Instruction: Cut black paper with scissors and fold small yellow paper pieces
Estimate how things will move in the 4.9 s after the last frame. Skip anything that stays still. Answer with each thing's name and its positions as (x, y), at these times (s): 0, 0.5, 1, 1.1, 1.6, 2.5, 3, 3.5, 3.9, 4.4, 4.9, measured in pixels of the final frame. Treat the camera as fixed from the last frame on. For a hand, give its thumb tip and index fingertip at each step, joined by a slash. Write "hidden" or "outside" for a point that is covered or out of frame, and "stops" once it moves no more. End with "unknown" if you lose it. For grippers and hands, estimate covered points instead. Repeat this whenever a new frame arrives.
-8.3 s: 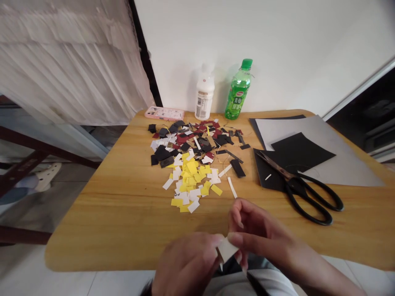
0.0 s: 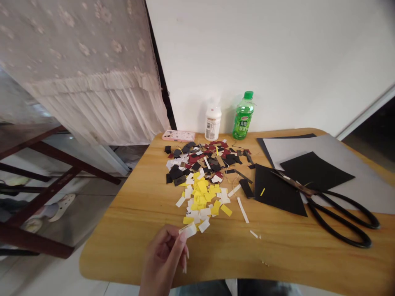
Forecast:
stack of small yellow and white paper pieces: (188, 231) (188, 232) (214, 257) (224, 261) (223, 272) (211, 247) (214, 244) (216, 245) (217, 246) (222, 253) (222, 257)
small white paper piece: hidden hidden hidden hidden hidden (225, 241) (223, 247) (221, 250) hidden hidden hidden
left hand: (185, 228)/(181, 248) (187, 227)/(182, 246) (209, 255)/(207, 265) (217, 263)/(214, 273) (221, 273)/(211, 286) (212, 248)/(207, 265) (216, 242)/(207, 259) (219, 250)/(209, 261) (222, 255)/(212, 267) (222, 259)/(220, 262) (222, 259)/(219, 252)

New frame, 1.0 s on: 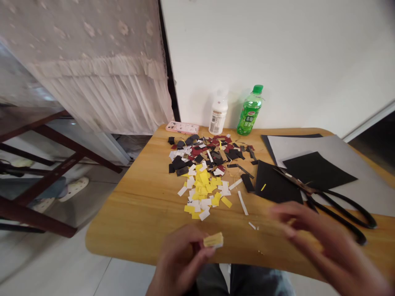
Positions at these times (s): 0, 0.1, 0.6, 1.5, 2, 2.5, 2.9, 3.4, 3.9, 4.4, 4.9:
stack of small yellow and white paper pieces: (214, 241) (223, 244) (220, 255) (211, 232) (214, 229) (216, 230) (217, 232) (220, 238) (221, 241) (220, 236) (218, 236)
small white paper piece: hidden hidden hidden (225, 227) (222, 232) (221, 235) hidden hidden hidden hidden hidden
left hand: (209, 239)/(206, 248) (216, 246)/(213, 255) (219, 255)/(209, 266) (212, 233)/(205, 248) (216, 227)/(206, 242) (219, 235)/(208, 245) (221, 239)/(210, 250) (221, 244)/(218, 246) (221, 243)/(219, 236) (219, 242)/(216, 235) (214, 226)/(212, 258)
right hand: (266, 236)/(257, 215) (244, 243)/(237, 223) (214, 204)/(212, 199) (228, 226)/(231, 233) (228, 227)/(233, 240) (229, 231)/(229, 244) (226, 232)/(226, 243) (232, 242)/(221, 226) (231, 242)/(221, 239) (236, 238)/(226, 238) (224, 241)/(215, 235)

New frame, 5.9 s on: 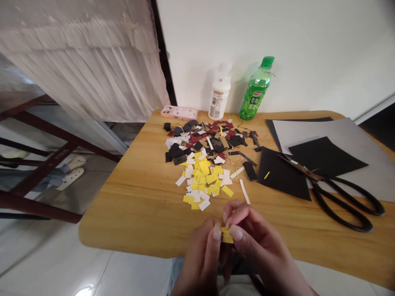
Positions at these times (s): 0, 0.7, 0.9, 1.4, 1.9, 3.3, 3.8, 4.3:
stack of small yellow and white paper pieces: (226, 235) (226, 246) (226, 251) (228, 237) (210, 235) (212, 226) (216, 227) (217, 224)
small yellow paper piece: hidden hidden hidden hidden hidden (238, 191) (229, 221) (231, 224)
left hand: (216, 227)/(232, 243) (233, 271)/(227, 237) (232, 279)/(228, 240) (216, 251)/(219, 239) (203, 228)/(201, 246) (204, 224)/(207, 241) (209, 234)/(214, 235) (209, 231)/(215, 236)
right hand: (237, 227)/(231, 228) (234, 234)/(233, 263) (226, 234)/(239, 263) (232, 231)/(242, 250) (216, 193)/(220, 202) (229, 191)/(234, 193) (227, 225)/(235, 213) (230, 228)/(233, 212)

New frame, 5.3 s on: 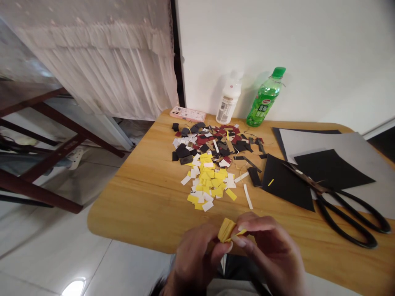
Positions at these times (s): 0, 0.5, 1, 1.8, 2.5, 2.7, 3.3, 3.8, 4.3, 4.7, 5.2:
large black-handled scissors: (321, 192) (321, 192) (321, 192) (321, 192) (321, 192) (324, 193) (328, 190) (332, 191) (348, 195) (329, 188) hidden
stack of small yellow and white paper pieces: (226, 230) (226, 232) (224, 230) (224, 235) (226, 239) (233, 238) (237, 234) (237, 233) (234, 235) (228, 230) (231, 237)
small yellow paper piece: (241, 233) (238, 235) (243, 223) hidden hidden hidden hidden hidden hidden hidden hidden
left hand: (227, 242)/(229, 237) (225, 245)/(227, 240) (218, 236)/(221, 246) (213, 235)/(212, 247) (218, 242)/(222, 252) (226, 240)/(229, 247) (231, 238)/(235, 240) (230, 238)/(235, 241) (226, 237)/(229, 242) (220, 238)/(223, 241) (226, 244)/(228, 248)
right hand: (233, 238)/(242, 232) (232, 237)/(240, 232) (240, 224)/(231, 216) (222, 243)/(220, 229) (329, 208)/(332, 199) (336, 210)/(337, 201) (330, 205)/(333, 195) (330, 203)/(338, 200) (326, 198)/(302, 208) (316, 167)/(281, 200) (291, 188)/(272, 218)

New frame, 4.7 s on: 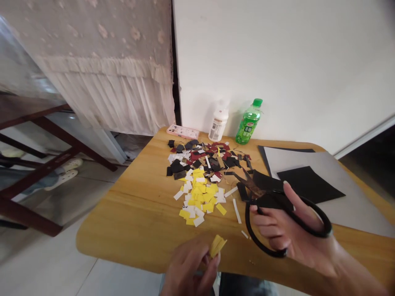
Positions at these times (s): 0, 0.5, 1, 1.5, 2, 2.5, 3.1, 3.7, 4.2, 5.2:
large black-handled scissors: (268, 199) (262, 214) (262, 230) (286, 234) (293, 240) (279, 234) (285, 234) (289, 240) (286, 239) (293, 249)
stack of small yellow and white paper pieces: (217, 246) (219, 251) (235, 252) (238, 254) (236, 255) (222, 238) (229, 243) (232, 247) (241, 251) (239, 264)
left hand: (209, 254)/(212, 258) (213, 258)/(216, 264) (228, 258)/(234, 248) (247, 268)/(242, 245) (243, 259)/(240, 250) (218, 237)/(225, 231) (236, 246)/(235, 236) (227, 245)/(235, 233) (237, 255)/(239, 241) (238, 265)/(241, 249)
right hand: (288, 184)/(263, 214) (267, 203)/(256, 232) (232, 237)/(239, 246) (244, 246)/(243, 249) (252, 247)/(245, 254) (237, 238)/(245, 247) (240, 239)/(246, 246) (239, 241)/(245, 245) (236, 257)/(245, 252) (243, 262)/(258, 257)

